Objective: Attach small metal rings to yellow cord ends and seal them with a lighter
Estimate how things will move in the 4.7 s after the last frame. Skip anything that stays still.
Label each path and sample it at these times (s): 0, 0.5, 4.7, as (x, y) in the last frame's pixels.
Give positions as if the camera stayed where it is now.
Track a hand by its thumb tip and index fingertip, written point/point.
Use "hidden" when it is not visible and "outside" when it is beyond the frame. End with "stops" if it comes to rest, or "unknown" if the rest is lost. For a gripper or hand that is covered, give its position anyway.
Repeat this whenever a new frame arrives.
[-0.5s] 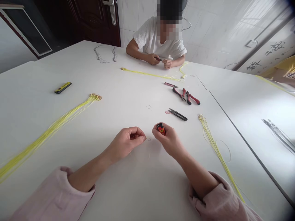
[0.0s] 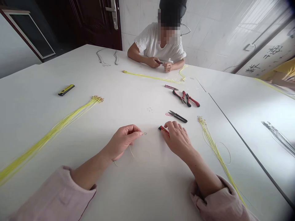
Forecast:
single thin yellow cord with metal ring: (142, 134) (147, 141) (149, 119)
left hand: (143, 133)/(140, 138) (147, 140)/(145, 145) (150, 118)/(148, 121)
right hand: (164, 130)/(164, 130) (149, 140)/(150, 144) (184, 112)/(187, 108)

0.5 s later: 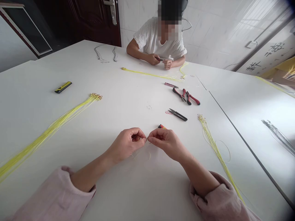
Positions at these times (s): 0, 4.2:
single thin yellow cord with metal ring: (147, 139) (149, 118)
left hand: (147, 139)/(144, 143) (150, 116)/(147, 120)
right hand: (149, 138)/(149, 142) (185, 110)/(187, 106)

